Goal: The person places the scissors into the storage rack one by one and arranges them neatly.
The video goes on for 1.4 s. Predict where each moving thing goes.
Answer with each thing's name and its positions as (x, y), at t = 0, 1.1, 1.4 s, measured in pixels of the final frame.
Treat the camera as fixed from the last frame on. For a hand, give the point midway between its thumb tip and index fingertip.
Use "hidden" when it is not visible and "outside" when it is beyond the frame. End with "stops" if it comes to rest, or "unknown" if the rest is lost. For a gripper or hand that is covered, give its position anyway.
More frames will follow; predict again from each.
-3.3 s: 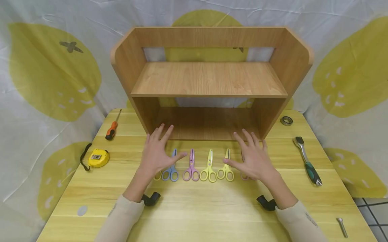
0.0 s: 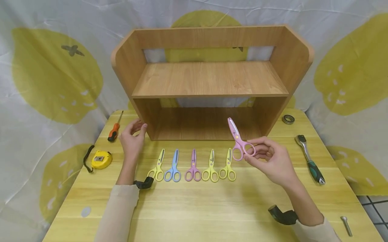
pink scissors: (239, 142) (189, 83) (177, 78)
right hand: (243, 151) (188, 90) (174, 83)

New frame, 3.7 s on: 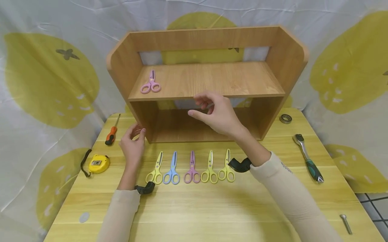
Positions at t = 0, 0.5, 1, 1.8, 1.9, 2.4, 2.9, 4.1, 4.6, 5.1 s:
yellow scissors: (227, 167) (227, 167) (227, 167) (227, 167) (227, 167) (226, 167) (228, 166) (203, 106) (188, 83) (176, 78)
right hand: (188, 107) (213, 136) (222, 160) (226, 173) (226, 174) (225, 177) (228, 172) (207, 116) (189, 89) (174, 81)

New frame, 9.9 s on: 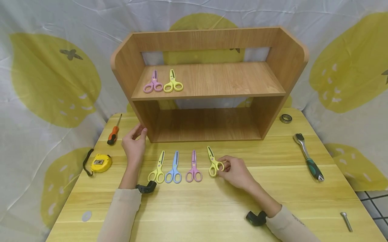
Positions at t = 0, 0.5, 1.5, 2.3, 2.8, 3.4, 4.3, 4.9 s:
yellow scissors: (214, 163) (214, 152) (212, 96) (199, 77) (194, 80) stops
right hand: (213, 168) (214, 159) (212, 104) (196, 82) (190, 82) (195, 83) (209, 139) (198, 167)

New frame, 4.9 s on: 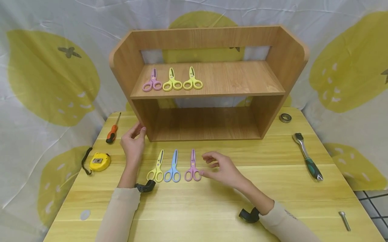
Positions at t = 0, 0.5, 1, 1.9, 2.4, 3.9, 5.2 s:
pink scissors: (193, 167) (193, 167) (193, 167) (194, 166) (196, 163) (218, 75) (213, 77)
right hand: (197, 166) (193, 171) (191, 174) (191, 174) (195, 169) (216, 79) (214, 83)

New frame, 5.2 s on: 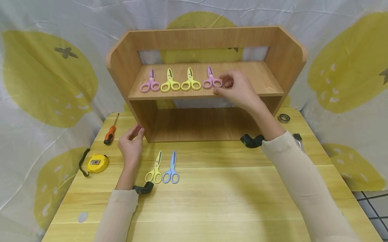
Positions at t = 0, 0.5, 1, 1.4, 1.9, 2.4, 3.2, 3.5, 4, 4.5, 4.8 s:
blue scissors: (172, 169) (172, 169) (172, 169) (172, 169) (172, 169) (172, 169) (173, 169) (174, 167) (182, 160) (201, 138) (222, 112)
right hand: (212, 84) (215, 107) (192, 147) (177, 167) (171, 175) (169, 179) (171, 177) (172, 173) (181, 164) (202, 146) (223, 122)

